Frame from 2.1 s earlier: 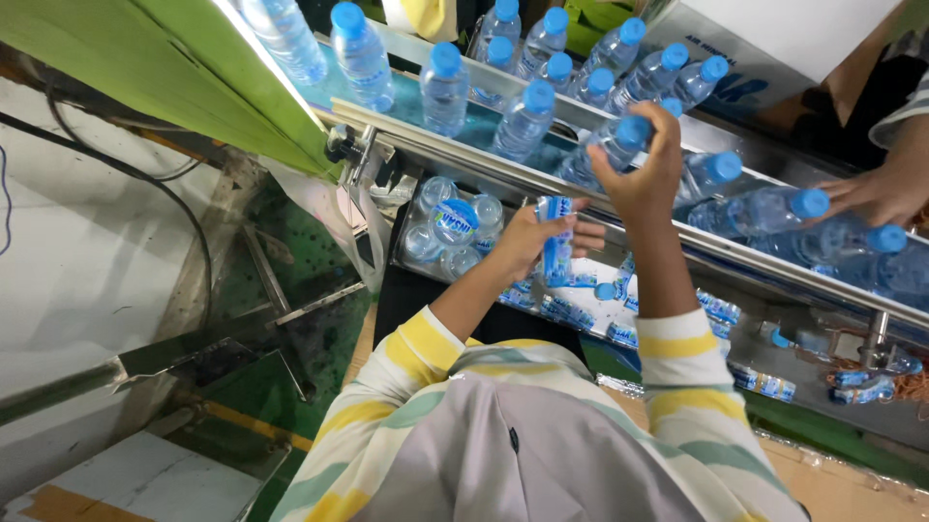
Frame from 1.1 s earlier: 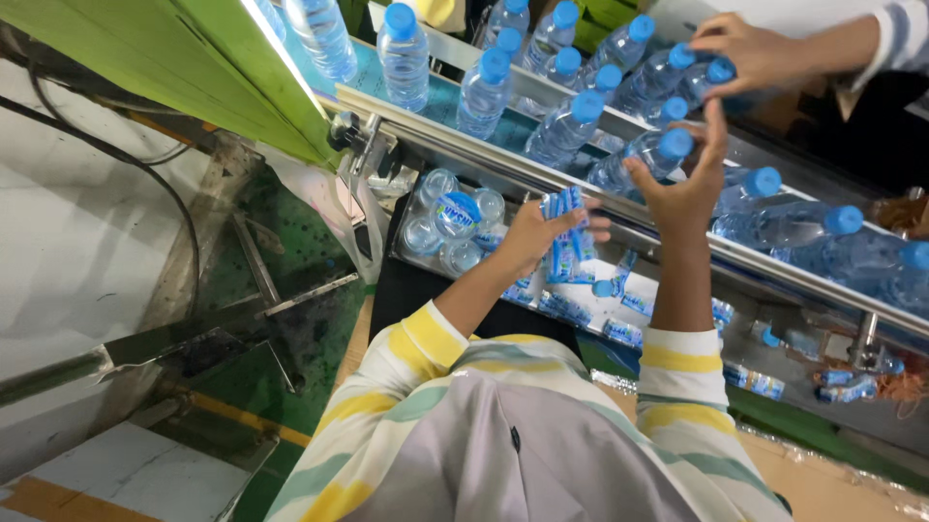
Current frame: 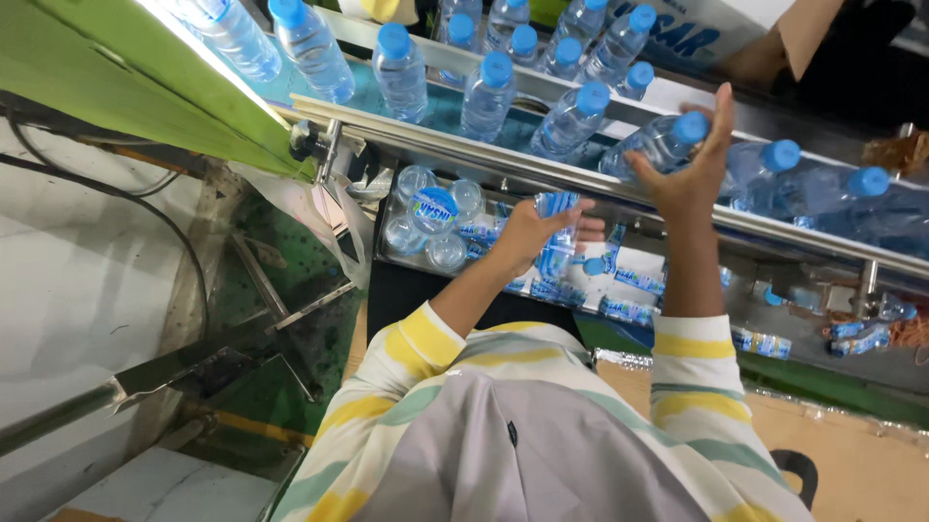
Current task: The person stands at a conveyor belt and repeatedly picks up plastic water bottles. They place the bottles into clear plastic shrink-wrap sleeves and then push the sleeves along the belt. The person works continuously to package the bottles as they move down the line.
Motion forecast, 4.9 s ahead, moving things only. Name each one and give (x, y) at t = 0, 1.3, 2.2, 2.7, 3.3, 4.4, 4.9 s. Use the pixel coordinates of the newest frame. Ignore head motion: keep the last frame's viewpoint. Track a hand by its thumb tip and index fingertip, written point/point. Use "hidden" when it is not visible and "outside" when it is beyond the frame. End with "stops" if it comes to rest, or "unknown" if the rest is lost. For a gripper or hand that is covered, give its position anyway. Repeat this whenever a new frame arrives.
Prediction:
bunch of blue label sleeves: (556, 233) (554, 237) (557, 233) (560, 225) (554, 248) (595, 234) (585, 241)
clear and blue label sleeve: hidden hidden hidden (582, 220) (734, 144) hidden hidden
left hand: (582, 209)/(592, 207) (577, 218)/(588, 214) (570, 230)/(590, 196) (591, 194)/(559, 215) (575, 225)/(588, 243) (631, 222)/(614, 243) (615, 194)/(620, 224)
right hand: (623, 149)/(726, 91) (603, 148)/(715, 86) (648, 149)/(748, 85) (588, 211)/(592, 209) (745, 138)/(744, 127) (781, 172)/outside (693, 173)/(707, 178)

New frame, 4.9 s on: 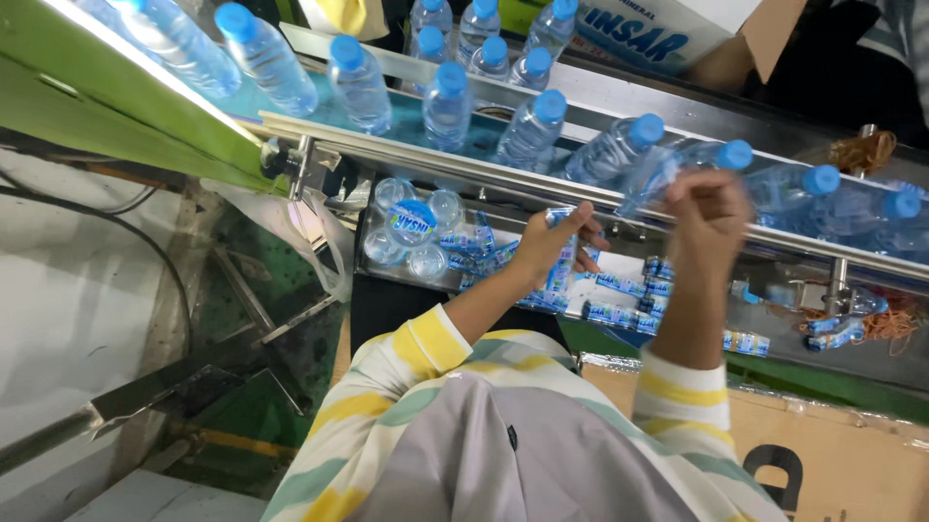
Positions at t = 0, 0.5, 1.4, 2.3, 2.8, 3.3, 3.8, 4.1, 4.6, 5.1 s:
bunch of blue label sleeves: (562, 248) (553, 248) (577, 252) (585, 246) (579, 253) (594, 258) (596, 258) (615, 248) (617, 263) (584, 257)
clear and blue label sleeve: (649, 180) (768, 183) hidden hidden hidden hidden hidden hidden hidden hidden
clear and blue label sleeve: hidden hidden hidden (610, 246) (708, 159) hidden hidden hidden hidden hidden
clear and blue label sleeve: hidden hidden hidden hidden hidden (654, 230) (740, 171) (757, 183) hidden hidden
clear and blue label sleeve: hidden hidden hidden hidden hidden hidden hidden hidden (740, 221) (790, 190)
left hand: (588, 201)/(595, 230) (571, 231)/(591, 227) (604, 233)/(610, 227) (622, 220)/(583, 245) (597, 246)/(611, 215) (630, 219)/(629, 255) (616, 246)/(626, 223) (640, 228)/(585, 219) (660, 231)/(651, 264) (605, 237)/(613, 241)
right hand: (662, 179)/(676, 184) (764, 176)/(767, 180) (683, 166)/(759, 119) (616, 238)/(618, 241) (678, 158)/(745, 121) (683, 216)/(691, 228) (717, 171)/(789, 136) (725, 181)/(841, 159) (758, 213)/(762, 229) (746, 183)/(881, 158)

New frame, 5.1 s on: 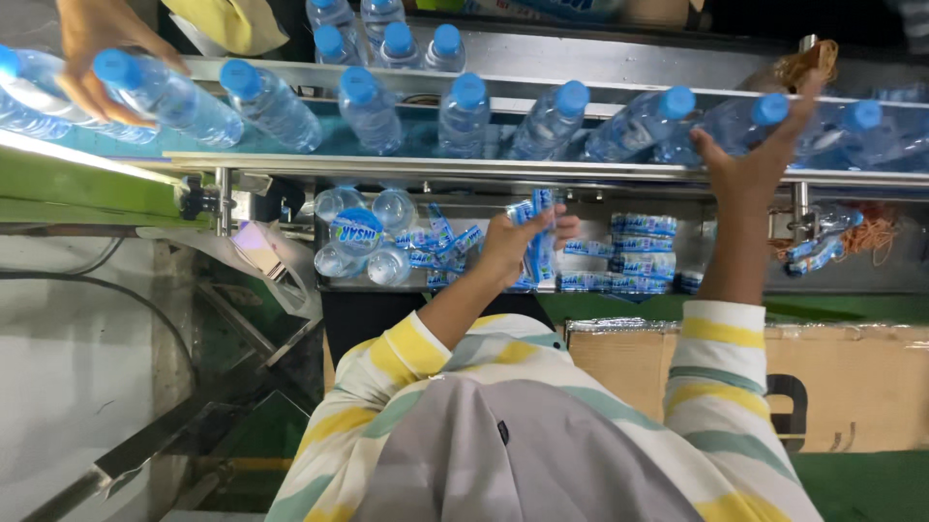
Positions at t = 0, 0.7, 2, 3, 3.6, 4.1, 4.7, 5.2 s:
bunch of blue label sleeves: (537, 235) (536, 224) (545, 238) (543, 251) (533, 230) (509, 248) (497, 230) (486, 246)
clear and blue label sleeve: hidden hidden hidden hidden hidden hidden (540, 204) (590, 108)
left hand: (552, 211)/(564, 212) (559, 185)/(549, 216) (563, 215)/(570, 224) (562, 233)/(582, 220) (555, 207)/(516, 233) (521, 233)/(544, 219) (526, 191)/(526, 220) (498, 219)/(513, 223)
right hand: (690, 126)/(818, 77) (555, 208)/(566, 194) (689, 126)/(785, 98) (676, 102)/(692, 90) (603, 206)/(603, 188) (528, 104)/(545, 96) (550, 184)/(559, 198) (570, 105)/(605, 66)

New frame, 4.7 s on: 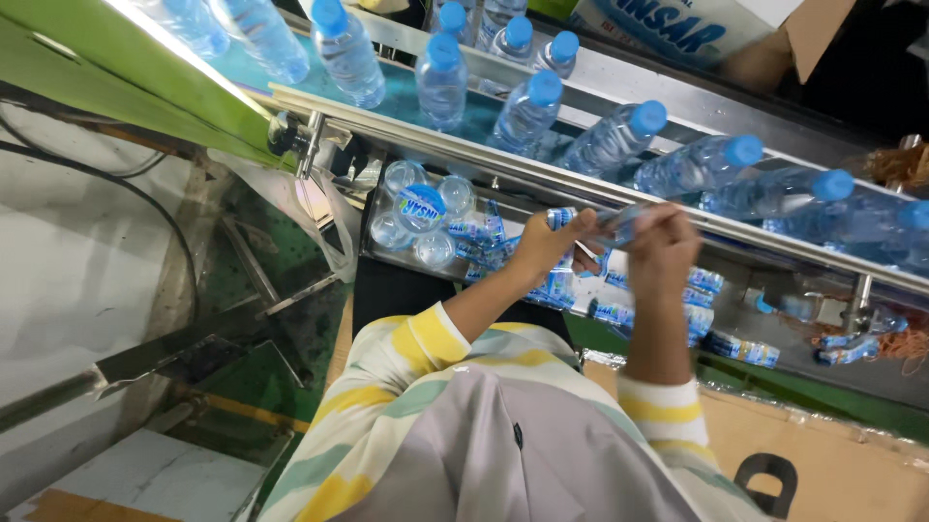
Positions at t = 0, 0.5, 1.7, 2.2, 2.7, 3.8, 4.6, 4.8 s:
bunch of blue label sleeves: (562, 241) (545, 253) (549, 253) (563, 245) (549, 256) (581, 251) (552, 255) (570, 251)
clear and blue label sleeve: (618, 226) (696, 146) hidden hidden hidden hidden hidden hidden
clear and blue label sleeve: hidden hidden hidden hidden hidden hidden (686, 124) (687, 153)
left hand: (604, 210)/(592, 238) (565, 230)/(578, 238) (562, 246)/(587, 234) (584, 223)/(575, 228) (568, 239)/(582, 247) (598, 234)/(594, 202) (568, 242)/(586, 239) (581, 233)/(583, 199)
right hand: (636, 209)/(639, 225) (674, 137)/(727, 108) (685, 121)/(695, 121) (637, 209)/(696, 193) (703, 129)/(718, 124) (707, 157)/(811, 129) (665, 131)/(691, 128) (647, 159)/(760, 104)

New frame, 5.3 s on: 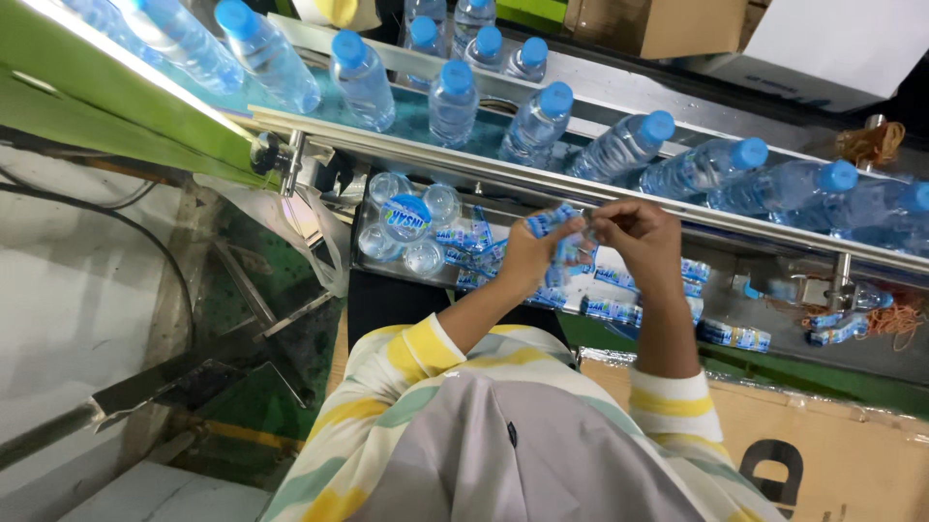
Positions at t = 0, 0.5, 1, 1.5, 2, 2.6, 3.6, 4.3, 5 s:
bunch of blue label sleeves: (553, 242) (548, 257) (560, 250) (541, 252) (546, 252) (574, 247) (555, 254) (567, 245) (566, 252)
clear and blue label sleeve: (578, 244) (739, 172) (750, 172) hidden hidden hidden hidden hidden hidden
clear and blue label sleeve: hidden hidden hidden (660, 168) (721, 152) (764, 175) hidden hidden hidden
left hand: (601, 223)/(583, 233) (570, 222)/(576, 249) (572, 228)/(571, 232) (565, 213)/(559, 237) (561, 240)/(578, 218) (597, 231)/(594, 248) (571, 241)/(585, 218) (583, 216)/(578, 239) (582, 235)/(599, 226)
right hand: (592, 223)/(601, 211) (744, 179)/(745, 208) (708, 167)/(824, 144) (651, 177)/(663, 179) (742, 160)/(734, 168) (718, 150)/(856, 140) (613, 134)/(668, 102) (575, 241)/(593, 231) (679, 169)/(792, 115)

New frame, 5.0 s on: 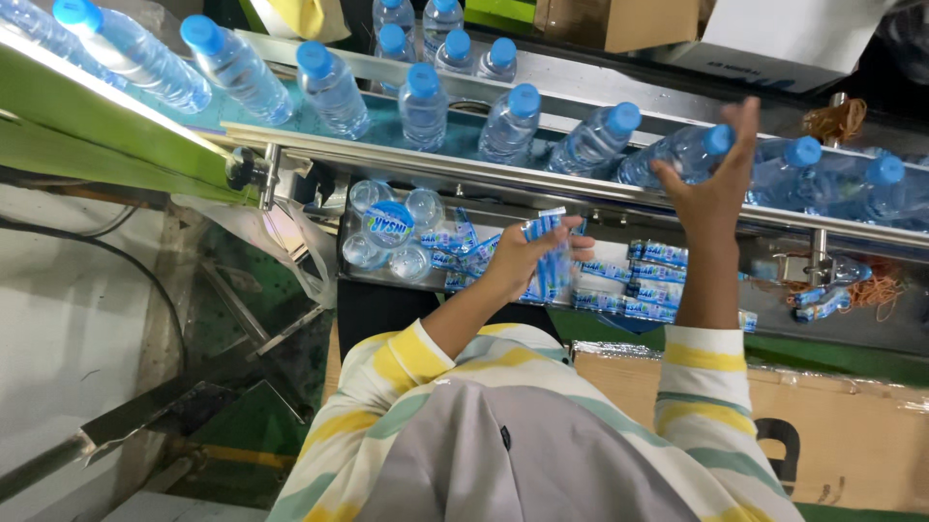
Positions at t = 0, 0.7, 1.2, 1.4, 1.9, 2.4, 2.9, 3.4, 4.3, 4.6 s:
bunch of blue label sleeves: (549, 249) (524, 238) (515, 257) (513, 238) (505, 244) (500, 242) (506, 241) (520, 247) (512, 256) (529, 253)
clear and blue label sleeve: hidden (550, 244) (595, 108) (596, 135) hidden hidden hidden hidden hidden hidden
clear and blue label sleeve: hidden hidden hidden hidden (534, 205) (545, 124) hidden hidden hidden hidden
clear and blue label sleeve: hidden hidden hidden hidden hidden hidden (545, 211) (581, 124) hidden hidden
clear and blue label sleeve: hidden hidden hidden hidden hidden hidden hidden hidden (638, 101) (657, 122)
left hand: (562, 231)/(579, 221) (541, 200)/(527, 234) (524, 229)/(539, 230) (532, 223)/(532, 189) (513, 203)/(521, 221) (512, 230)/(527, 204) (523, 198)/(523, 223) (533, 242)/(548, 219) (524, 246)/(541, 238) (547, 236)/(563, 217)
right hand: (652, 161)/(755, 101) (535, 235)/(542, 216) (583, 119)/(593, 117) (575, 150)/(625, 83) (553, 191)/(559, 193) (529, 137)/(567, 71) (554, 199)/(565, 202) (554, 135)/(597, 99) (612, 114)/(637, 119) (637, 118)/(668, 129)

